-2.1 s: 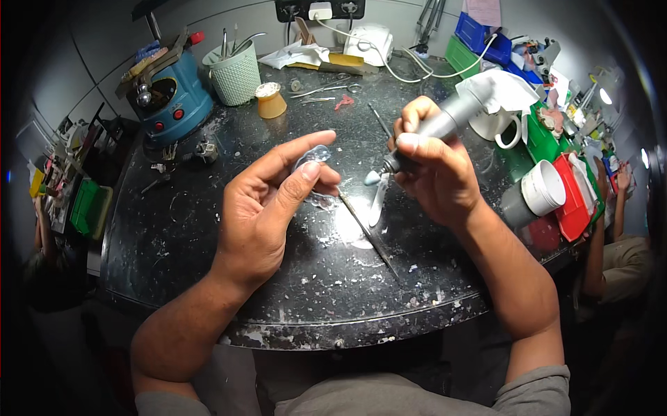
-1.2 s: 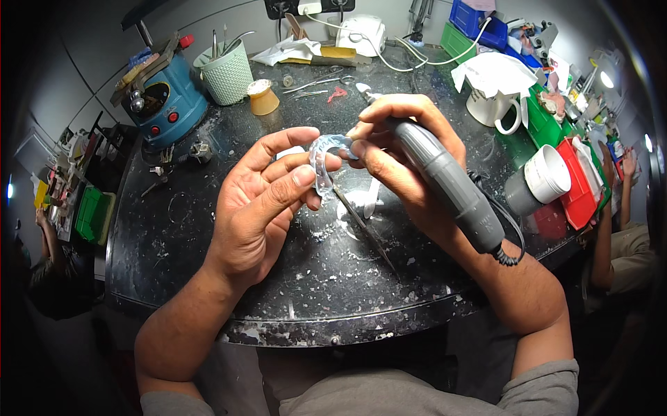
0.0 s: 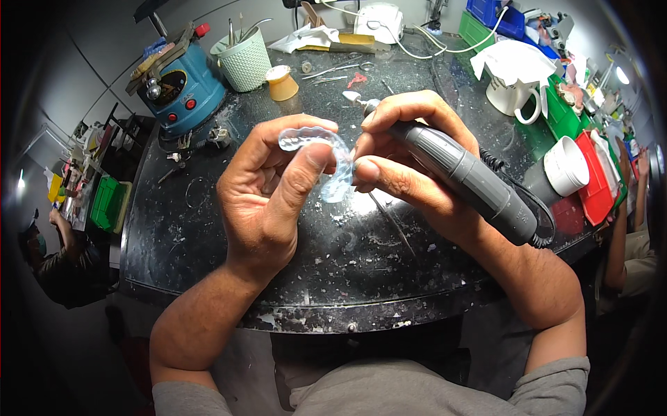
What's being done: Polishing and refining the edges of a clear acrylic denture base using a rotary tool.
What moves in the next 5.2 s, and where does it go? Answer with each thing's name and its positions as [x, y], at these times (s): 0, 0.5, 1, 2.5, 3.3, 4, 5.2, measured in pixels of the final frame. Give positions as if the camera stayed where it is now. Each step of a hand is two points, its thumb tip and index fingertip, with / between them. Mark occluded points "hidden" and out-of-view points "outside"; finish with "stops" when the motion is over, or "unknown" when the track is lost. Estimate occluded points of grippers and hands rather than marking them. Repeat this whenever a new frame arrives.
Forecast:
clear acrylic denture base: [333, 152] [282, 178] [303, 183] [311, 179] [294, 176] [303, 186] [316, 145]
gray rotary tool: [459, 172] [459, 180] [447, 227] [454, 213] [468, 205] [461, 190] [489, 200]
left hand: [319, 158]/[320, 129] [280, 151]/[315, 176] [296, 163]/[322, 177] [304, 165]/[332, 169] [278, 147]/[307, 188] [284, 166]/[333, 170] [321, 167]/[301, 143]
right hand: [367, 169]/[373, 121] [396, 175]/[384, 127] [367, 217]/[375, 169] [379, 204]/[366, 168] [394, 183]/[390, 139] [369, 159]/[374, 108] [416, 170]/[410, 86]

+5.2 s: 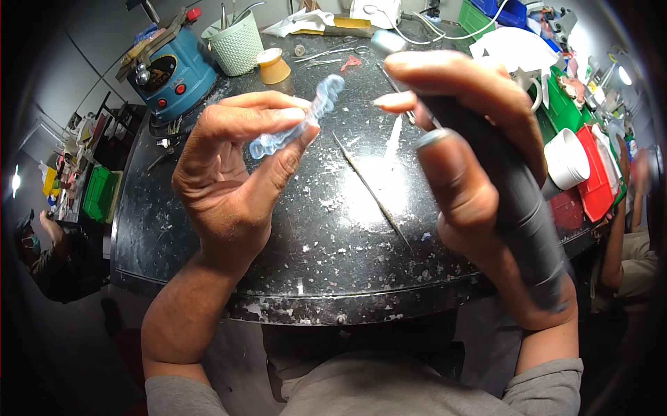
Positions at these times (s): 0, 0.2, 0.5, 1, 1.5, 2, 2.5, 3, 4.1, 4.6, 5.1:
clear acrylic denture base: [304, 122] [303, 110] [313, 114] [318, 118] [316, 116] [313, 114] [313, 116] [311, 118] [348, 115] [317, 92] [311, 94]
gray rotary tool: [498, 182] [462, 184] [457, 190] [460, 183] [455, 185] [457, 194] [458, 195] [456, 186] [481, 180] [501, 159] [467, 195]
left hand: [311, 147]/[287, 119] [299, 136]/[286, 115] [295, 143]/[293, 121] [298, 147]/[299, 127] unknown
right hand: [415, 144]/[408, 54] [384, 160]/[372, 93] [369, 166]/[370, 119] [361, 164]/[360, 127] [360, 166]/[361, 128] [358, 173]/[360, 128] [356, 177]/[361, 131] [362, 177]/[360, 135] [362, 137]/[405, 73] [418, 108]/[381, 54] [375, 170]/[374, 121]

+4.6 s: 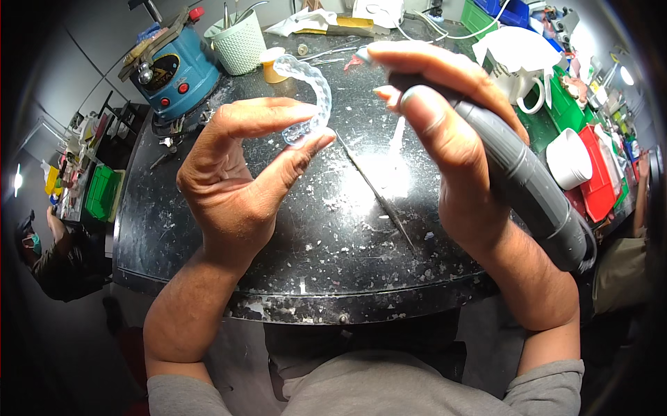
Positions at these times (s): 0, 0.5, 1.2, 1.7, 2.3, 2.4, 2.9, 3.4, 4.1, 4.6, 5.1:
clear acrylic denture base: [317, 92] [311, 94] [312, 95] [309, 95] [305, 95] [303, 98] [311, 93] [305, 96] [300, 104] [310, 116] [317, 105]
gray rotary tool: [502, 158] [468, 194] [474, 183] [467, 175] [476, 185] [474, 185] [472, 184] [472, 179] [470, 180] [475, 173] [480, 190]
left hand: [314, 150]/[297, 118] [298, 140]/[305, 119] [290, 142]/[303, 123] unknown
right hand: [418, 107]/[381, 52] [376, 170]/[375, 120] [375, 164]/[370, 122] [376, 159]/[370, 124] [379, 170]/[377, 126] [377, 166]/[376, 123] [373, 165]/[369, 126] [373, 163]/[370, 123] [372, 164]/[369, 122] [381, 149]/[384, 92] [390, 152]/[405, 95]

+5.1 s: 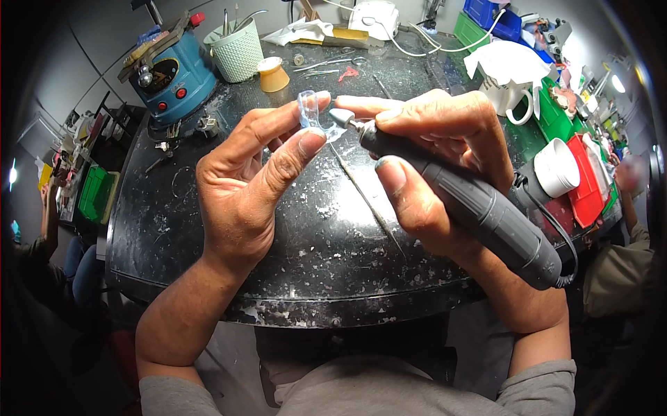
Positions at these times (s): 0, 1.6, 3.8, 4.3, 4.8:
clear acrylic denture base: [315, 118] [322, 131] [320, 137] [319, 137] [331, 144]
gray rotary tool: [466, 198] [467, 214] [468, 213] [465, 214] [451, 226]
left hand: [315, 150]/[313, 105] [322, 163]/[318, 127] [316, 166]/[316, 129] [317, 167]/[314, 130] [328, 170]/[321, 133]
right hand: [382, 163]/[398, 111] [373, 170]/[390, 129] [382, 171]/[391, 132] [385, 177]/[392, 133] [359, 174]/[381, 139]

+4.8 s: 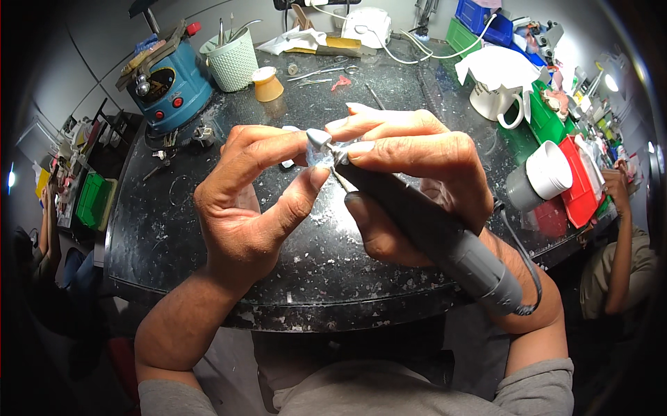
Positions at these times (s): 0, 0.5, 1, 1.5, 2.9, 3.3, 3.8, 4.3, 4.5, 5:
clear acrylic denture base: [321, 154] [330, 128] [325, 115] [308, 112] [291, 137] [296, 131] [290, 132] [319, 138] [318, 141] [311, 127]
gray rotary tool: [436, 231] [432, 238] [435, 239] [437, 241] [419, 235] [426, 233] [431, 225] [422, 199] [425, 200] [438, 188]
left hand: [318, 180]/[311, 144] [315, 174]/[309, 141] [311, 171]/[309, 136] [311, 173]/[307, 140] [304, 164]/[287, 146] [304, 165]/[287, 146] [301, 162]/[286, 141] [310, 161]/[304, 117] [304, 162]/[300, 130] [292, 151]/[285, 123]
right hand: [347, 183]/[365, 150] [343, 192]/[352, 172] [345, 193]/[352, 170] [347, 197]/[355, 175] [337, 206]/[329, 170] [342, 198]/[337, 159] [339, 193]/[343, 146] [350, 153]/[346, 111] [353, 150]/[349, 109] [349, 147]/[363, 93]

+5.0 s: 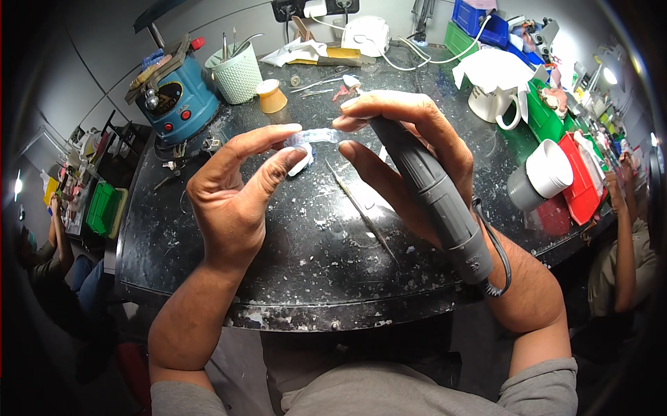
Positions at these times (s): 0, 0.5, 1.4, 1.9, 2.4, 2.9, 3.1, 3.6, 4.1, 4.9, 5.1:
clear acrylic denture base: [313, 137] [316, 135] [307, 142] [309, 148] [309, 148] [306, 140] [304, 147] [319, 169] [321, 173] [327, 142] [327, 143]
gray rotary tool: [431, 189] [431, 192] [451, 140] [454, 145] [453, 143] [463, 137] [436, 186] [423, 196] [434, 187] [422, 216] [423, 214]
left hand: [296, 160]/[290, 134] [314, 165]/[302, 122] [279, 149]/[285, 122] [286, 154]/[294, 131] [282, 155]/[294, 133] [283, 152]/[285, 129] [297, 156]/[293, 123] [307, 157]/[327, 127] [315, 159]/[320, 127] [296, 146]/[317, 130] [295, 147]/[317, 129]
right hand: [348, 154]/[358, 104] [357, 145]/[356, 105] [367, 134]/[353, 124] [367, 144]/[353, 134] [373, 139]/[354, 135] [371, 116]/[358, 100] [338, 162]/[341, 102] [335, 171]/[336, 113] [346, 157]/[341, 108] [359, 174]/[352, 141] [357, 177]/[355, 147]

